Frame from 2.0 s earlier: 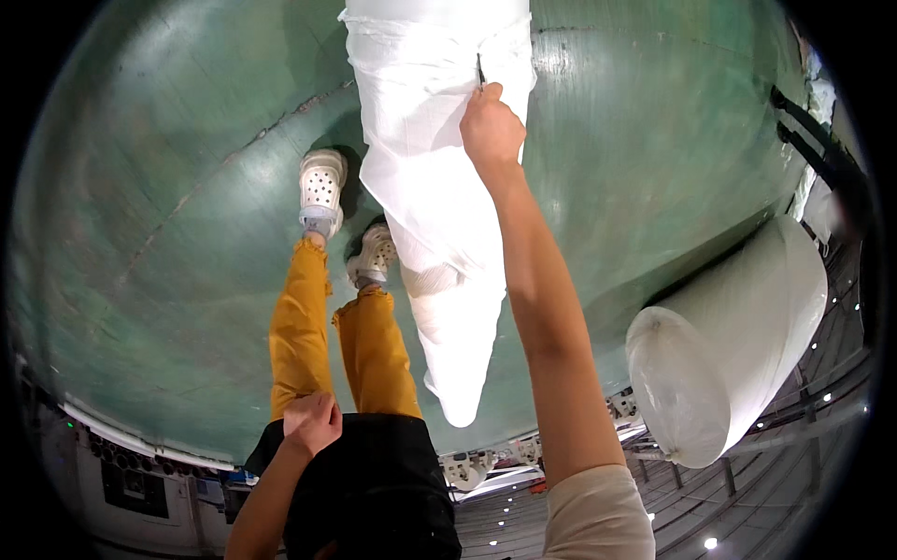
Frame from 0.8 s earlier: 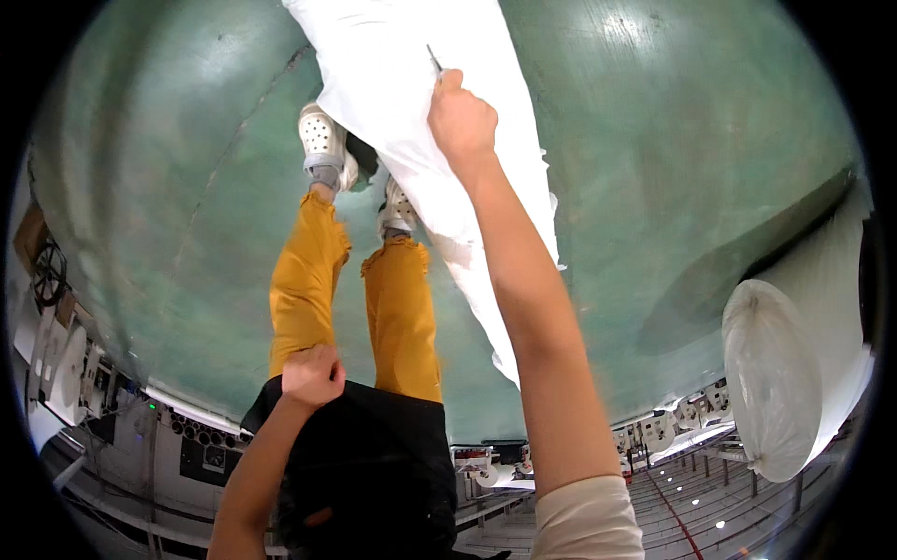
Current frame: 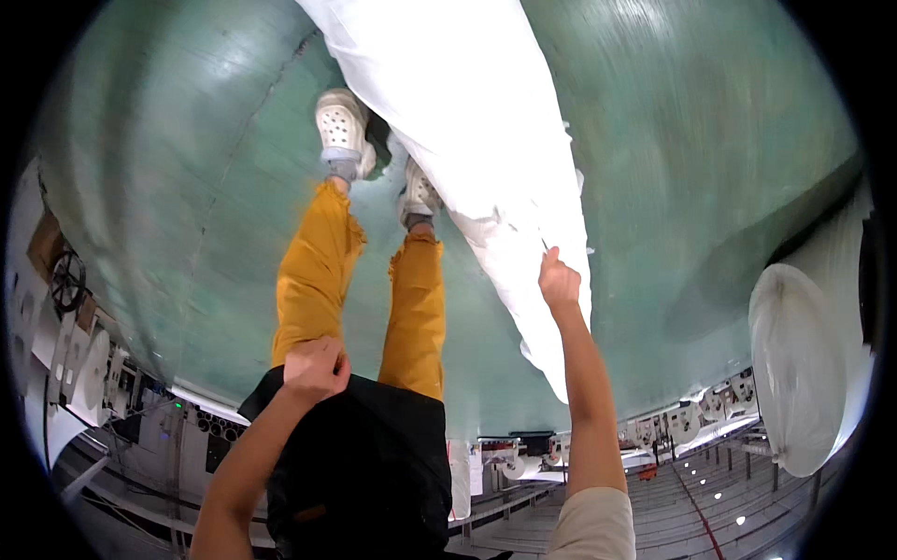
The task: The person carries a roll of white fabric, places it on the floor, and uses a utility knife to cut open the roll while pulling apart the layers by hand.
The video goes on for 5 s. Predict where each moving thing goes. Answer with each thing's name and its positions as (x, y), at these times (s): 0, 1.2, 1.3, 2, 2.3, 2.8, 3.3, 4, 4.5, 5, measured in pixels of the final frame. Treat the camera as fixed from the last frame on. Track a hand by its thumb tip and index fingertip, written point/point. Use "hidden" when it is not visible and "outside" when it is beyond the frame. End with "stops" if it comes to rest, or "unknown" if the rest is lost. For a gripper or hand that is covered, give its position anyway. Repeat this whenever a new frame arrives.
utility knife: (545, 246) outside outside outside (443, 28) outside (512, 116) outside outside outside
white fabric roll: (469, 126) (403, 25) (406, 26) (436, 76) (447, 91) (438, 69) (437, 59) (438, 60) (422, 53) (433, 62)
left hand: (344, 357)/(336, 356) outside outside outside outside outside (357, 6)/outside (361, 9)/outside (353, 9)/(355, 0) (351, 18)/(353, 2)
right hand: (545, 255)/(552, 256) outside outside (433, 10)/(439, 6) (452, 58)/(469, 61) outside (502, 124)/(521, 122) outside outside outside

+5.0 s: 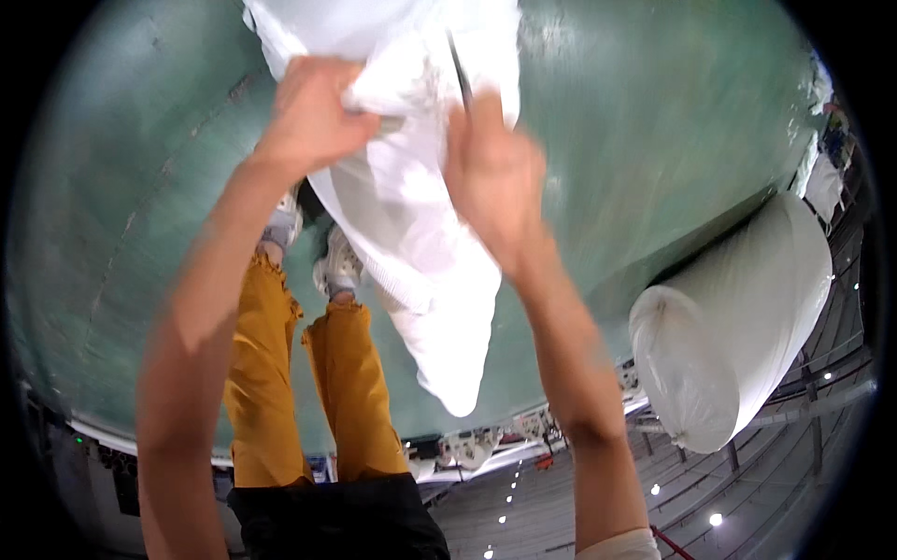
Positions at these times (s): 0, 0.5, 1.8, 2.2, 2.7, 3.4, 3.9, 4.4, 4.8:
utility knife: (464, 84) (438, 30) (450, 93) (455, 116) (473, 223) (496, 166) (449, 172) (463, 236) (475, 281)
white fabric roll: (418, 161) (416, 171) (402, 178) (414, 210) (430, 207) (429, 214) (427, 198) (450, 199) (450, 207)
left hand: (365, 111)/(369, 82) (376, 107)/(379, 81) (397, 122)/(375, 103) (410, 101)/(386, 81) (416, 78)/(370, 35) (366, 147)/(356, 95) (387, 149)/(384, 132) (418, 177)/(391, 139) (416, 179)/(400, 164)
right hand: (452, 117)/(472, 119) (436, 75)/(457, 77) (452, 126)/(463, 124) (460, 159)/(468, 156) (469, 239)/(480, 240) (485, 185)/(490, 185) (452, 196)/(458, 192) (461, 252)/(469, 240) (469, 290)/(473, 284)

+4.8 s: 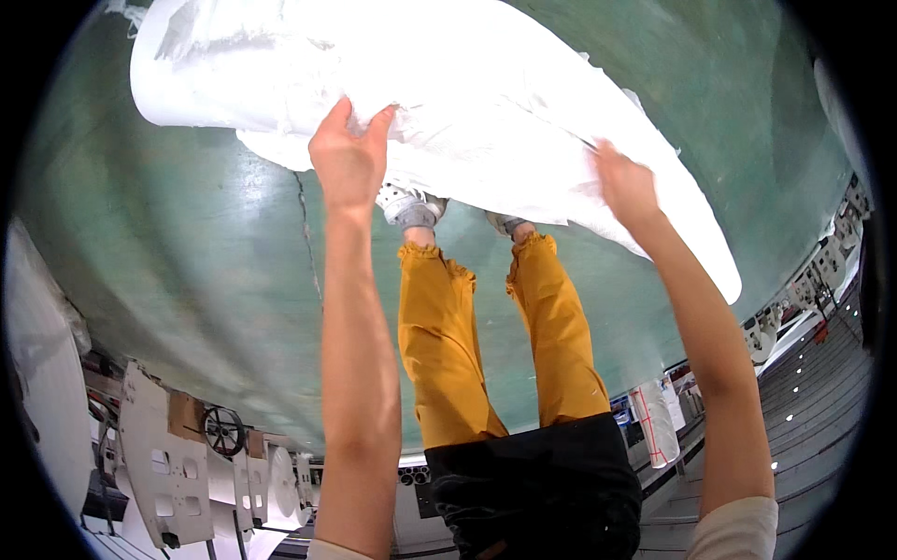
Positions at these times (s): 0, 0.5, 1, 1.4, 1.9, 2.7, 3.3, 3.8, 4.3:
utility knife: (590, 146) (309, 50) (511, 120) (636, 203) (378, 49) (457, 92) (579, 143) (518, 114) (429, 85)
white fabric roll: (448, 101) (462, 96) (487, 114) (498, 119) (470, 94) (463, 131) (494, 123) (505, 122) (507, 129)
left hand: (381, 114)/(362, 117) (375, 123)/(362, 111) (369, 117)/(355, 117) (356, 115)/(342, 110) (386, 92)/(368, 101) (395, 111)/(371, 106) (391, 190)/(375, 184) (431, 68)/(387, 68) (416, 111)/(398, 139)
right hand: (589, 159)/(593, 149) (351, 87)/(353, 73) (534, 136)/(539, 134) (641, 209)/(645, 205) (425, 75)/(425, 60) (487, 104)/(486, 97) (589, 153)/(590, 151) (453, 68)/(460, 57) (471, 108)/(469, 97)

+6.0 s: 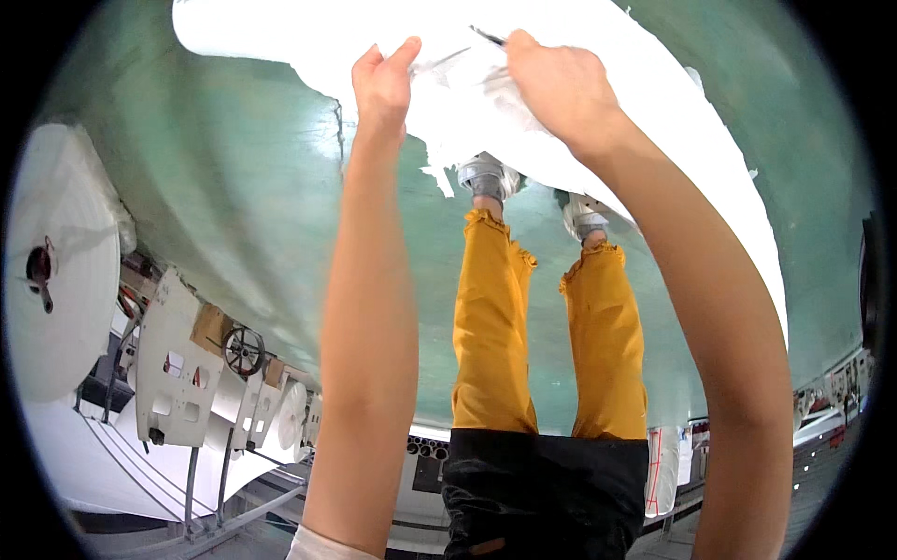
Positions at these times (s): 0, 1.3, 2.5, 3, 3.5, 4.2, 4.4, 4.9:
utility knife: (495, 39) (658, 134) (531, 68) (688, 185) (648, 137) (563, 64) (619, 121) (715, 242)
white fabric roll: (540, 91) (492, 77) (475, 49) (530, 96) (587, 101) (592, 113) (597, 133) (638, 149)
left hand: (416, 39)/(414, 43) (420, 57)/(411, 81) (418, 247)/(409, 237) (466, 91)/(436, 59) (448, 61)/(427, 47) (450, 81)/(449, 73) (442, 78)/(436, 72) (447, 72)/(438, 72)
right hand: (526, 74)/(524, 56) (648, 145)/(654, 128) (545, 88)/(550, 65) (691, 196)/(696, 189) (436, 14)/(433, 2) (597, 101)/(595, 91) (640, 148)/(640, 140) (712, 255)/(716, 262)

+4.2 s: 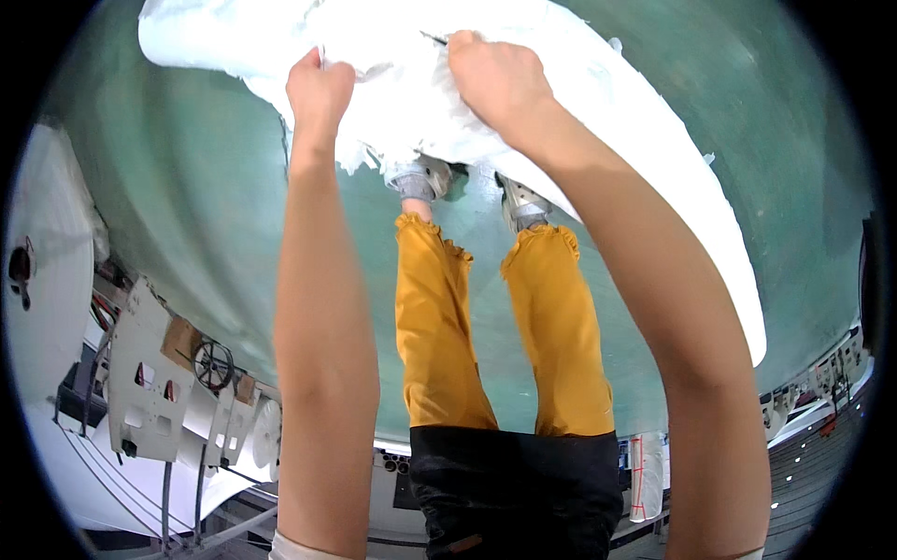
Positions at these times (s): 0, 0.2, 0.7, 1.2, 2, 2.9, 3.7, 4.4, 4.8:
utility knife: (440, 41) (507, 88) (645, 210) (545, 233) (471, 125) (399, 161) (432, 193) (398, 187) (404, 159)
white fabric roll: (476, 84) (485, 105) (534, 118) (478, 85) (446, 64) (441, 87) stops
left hand: (341, 72)/(344, 66) (333, 70)/(334, 67) (343, 66)/(338, 67) (366, 69)/(356, 55) (371, 81)/(355, 62) (317, 144)/(356, 137) (386, 200)/(391, 170) (377, 197)/(363, 173) (357, 176)/(337, 133)
right hand: (477, 70)/(477, 62) (533, 111)/(533, 105) (642, 224)/(649, 233) (554, 202)/(531, 239) (466, 108)/(449, 144) (404, 167)/(428, 207) (440, 196)/(454, 237) (401, 190)/(425, 223) (407, 155)/(430, 180)

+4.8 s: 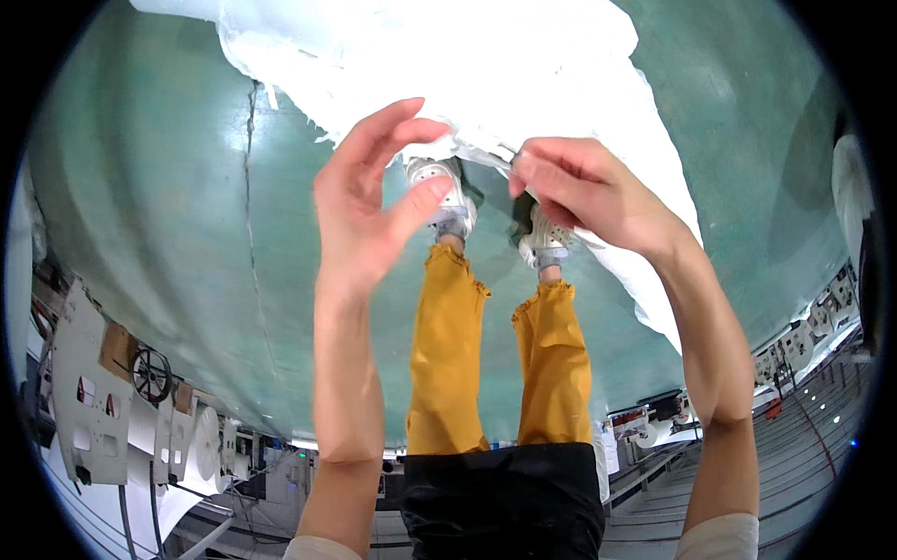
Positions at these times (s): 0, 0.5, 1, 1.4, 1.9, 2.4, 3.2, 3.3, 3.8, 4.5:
utility knife: (505, 167) (481, 53) outside outside (496, 9) (534, 36) (584, 102) (580, 102) (575, 101) (501, 21)
white fabric roll: (512, 77) (485, 70) (505, 86) (520, 99) (526, 110) (548, 121) (523, 107) (533, 108) (546, 112) (541, 124)
left hand: (445, 176)/(422, 114) (408, 18)/(370, 15) (424, 25)/(396, 12) (448, 29)/(416, 16) (441, 26)/(411, 17) (439, 27)/(408, 11) (438, 67)/(393, 43) (485, 27)/(429, 15) (486, 48)/(458, 32) (469, 60)/(450, 28)
right hand: (523, 165)/(525, 195) outside (488, 9)/(493, 2) (507, 19)/(513, 11) (518, 41)/(535, 35) (545, 71)/(567, 65) (586, 126)/(600, 119) (583, 126)/(596, 120) (581, 125)/(596, 124) (525, 53)/(535, 43)

